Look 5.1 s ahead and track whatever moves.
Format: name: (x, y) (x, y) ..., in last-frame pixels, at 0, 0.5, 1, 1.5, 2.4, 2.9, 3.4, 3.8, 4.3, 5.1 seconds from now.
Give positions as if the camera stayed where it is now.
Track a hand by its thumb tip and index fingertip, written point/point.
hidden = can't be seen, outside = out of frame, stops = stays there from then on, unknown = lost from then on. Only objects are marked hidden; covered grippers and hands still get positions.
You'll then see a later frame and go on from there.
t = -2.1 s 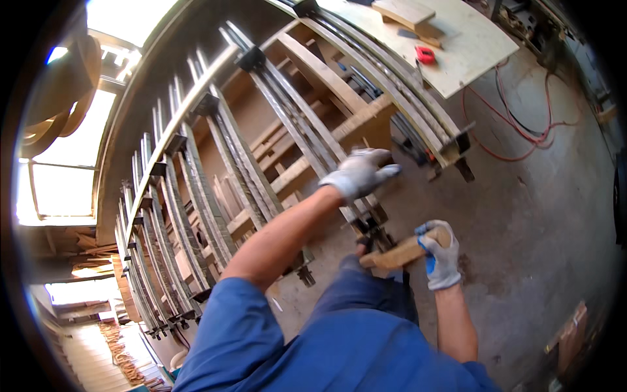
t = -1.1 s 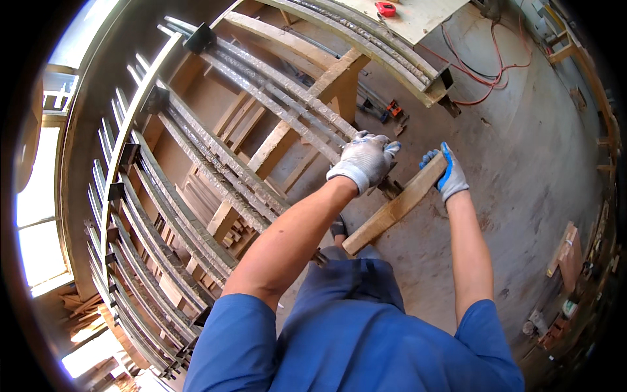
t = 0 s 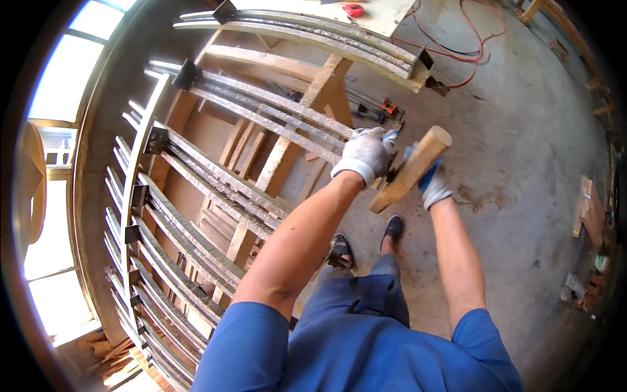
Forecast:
wooden crank handle: (409, 171) (415, 173) (396, 193) (412, 172) (404, 173) (411, 176) (391, 185) (399, 171) (415, 174) (403, 179)
long metal bar clamp: (269, 113) (266, 109) (263, 108) (261, 113) (262, 109) (260, 109) (271, 97) (268, 101) stops
left hand: (392, 135)/(384, 135) (396, 134)/(388, 140) (397, 134)/(388, 142) (398, 133)/(389, 140) (402, 134)/(391, 142) (399, 135)/(390, 140) (388, 137)/(383, 137) (382, 139)/(376, 140) (374, 137)/(369, 137) (391, 136)/(382, 137)
right hand: (440, 148)/(417, 146) (415, 200)/(383, 204) (447, 175)/(406, 188) (466, 123)/(433, 120) (420, 199)/(381, 218) (480, 125)/(435, 129) (444, 144)/(412, 139) (390, 210)/(352, 222) (444, 138)/(403, 142) (435, 195)/(381, 205)

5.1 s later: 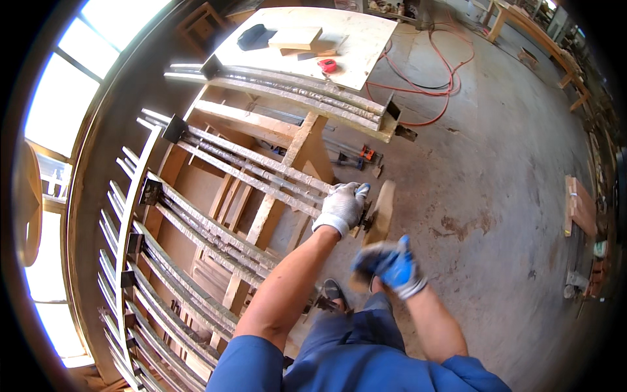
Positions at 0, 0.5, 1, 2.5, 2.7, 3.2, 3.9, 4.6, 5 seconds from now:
wooden crank handle: (377, 225) (384, 216) (382, 232) (385, 215) (378, 238) (380, 226) (379, 228) (380, 236) (380, 217)
right hand: (408, 236)/(360, 251) (445, 157)/(405, 163) (406, 214)/(377, 211) (442, 164)/(407, 170) (438, 195)/(388, 214) (428, 171)/(395, 177) (423, 174)/(390, 180) (414, 188)/(387, 195) (395, 239)/(353, 259)

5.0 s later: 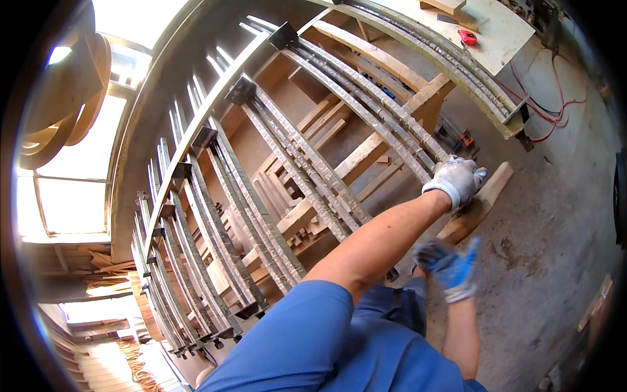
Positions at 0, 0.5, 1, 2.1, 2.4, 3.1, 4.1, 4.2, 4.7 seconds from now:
wooden crank handle: (475, 208) (468, 216) (467, 265) (406, 280) (409, 279) (384, 287) (413, 267) (417, 252) (396, 278)
long metal bar clamp: (367, 97) (369, 95) (376, 119) stops
left hand: (484, 173)/(471, 176) (484, 172)/(470, 170) (402, 231)/(393, 219) (398, 233)/(393, 227) stops
right hand: (478, 237)/(433, 236) (504, 175)/(498, 176) (495, 226)/(496, 224) (415, 259)/(428, 251) (420, 261)/(432, 254) (363, 283)/(382, 269) (351, 309)/(362, 304) (379, 292)/(383, 295) (414, 291)/(414, 261)

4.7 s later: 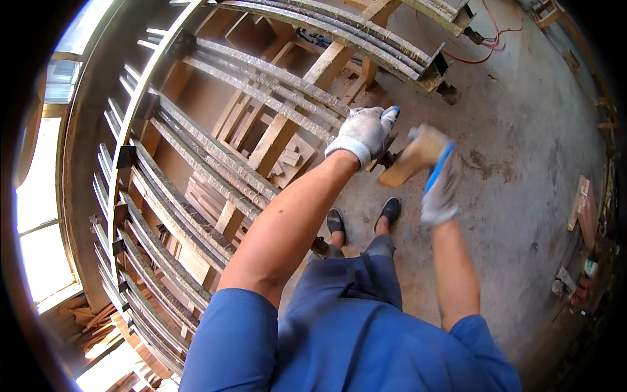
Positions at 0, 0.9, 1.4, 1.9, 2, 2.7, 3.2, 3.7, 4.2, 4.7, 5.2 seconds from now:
wooden crank handle: (411, 160) (394, 177) (396, 181) (409, 180) (406, 163) (399, 182) (403, 168) (417, 158) (415, 159) (416, 164) (399, 171)
right hand: (442, 158)/(420, 140) (430, 153)/(410, 161) (385, 226)/(392, 192) (397, 208)/(405, 214) (394, 212)/(400, 217) (421, 131)/(402, 138) (369, 239)/(376, 223) (394, 209)/(397, 219) (430, 164)/(413, 165) (365, 235)/(372, 229) (407, 190)/(400, 202)

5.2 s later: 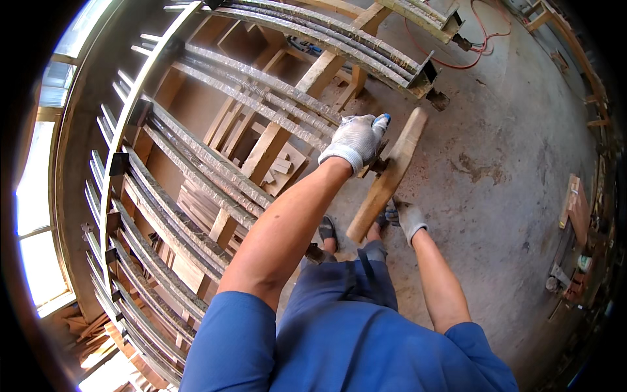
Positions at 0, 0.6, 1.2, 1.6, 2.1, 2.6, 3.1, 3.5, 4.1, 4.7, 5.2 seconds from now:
wooden crank handle: (388, 176) (401, 180) (412, 163) (403, 168) (403, 163) (390, 163) (420, 185) (464, 228) hidden hidden hidden
long metal bar clamp: (256, 95) (253, 94) (260, 82) (251, 89) (254, 94) (252, 91) (251, 93) (247, 91) (249, 91) (258, 94) (259, 94)
left hand: (383, 118)/(373, 127) (388, 118)/(378, 129) (386, 119)/(376, 131) (389, 118)/(378, 130) (385, 120)/(374, 130) (379, 122)/(370, 126) (378, 122)/(368, 127) (385, 124)/(371, 130) (361, 146)/(355, 143) (365, 156)/(357, 158) (365, 154)/(356, 155)
right hand: (396, 195)/(390, 207) (416, 186)/(399, 171) (407, 180)/(397, 185) (441, 150)/(416, 142) (396, 206)/(390, 213) (414, 143)/(399, 142) (421, 167)/(427, 159) (454, 228)/(465, 221) (447, 207)/(451, 200) (457, 202)/(460, 195) (464, 211)/(466, 205)

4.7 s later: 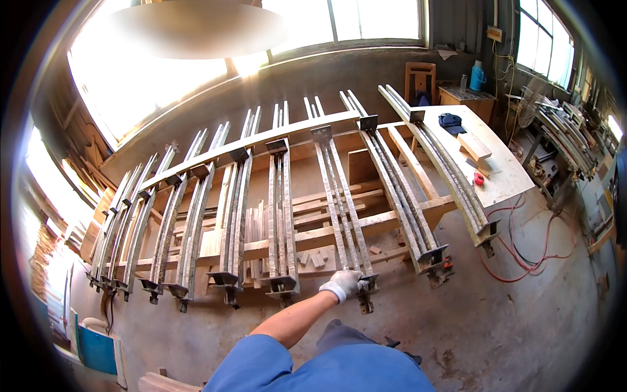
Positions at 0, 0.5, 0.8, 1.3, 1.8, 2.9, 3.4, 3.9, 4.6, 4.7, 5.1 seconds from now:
wooden crank handle: hidden hidden hidden hidden hidden hidden (501, 349) (536, 263) (482, 272) (482, 272) (490, 260)
long metal bar clamp: (397, 188) (397, 188) (397, 188) (397, 188) (397, 188) (417, 183) (440, 186) stops
left hand: (363, 283)/(359, 282) (364, 282)/(360, 280) (363, 282)/(360, 279) (361, 281)/(357, 278) (393, 273)/(390, 253) (440, 259)/(435, 255) (509, 288)/(508, 282) (510, 283)/(512, 261) (498, 271)/(493, 255) (500, 270)/(495, 254) (505, 258)/(503, 242)
right hand: (408, 370)/(415, 368) (409, 381)/(415, 380) (408, 386)/(415, 385) (405, 391)/(411, 389) outside (452, 371)/(454, 373) (499, 343)/(504, 345) (546, 255)/(542, 253) (483, 262)/(471, 270) (482, 262)/(471, 270) (478, 250)/(466, 256)

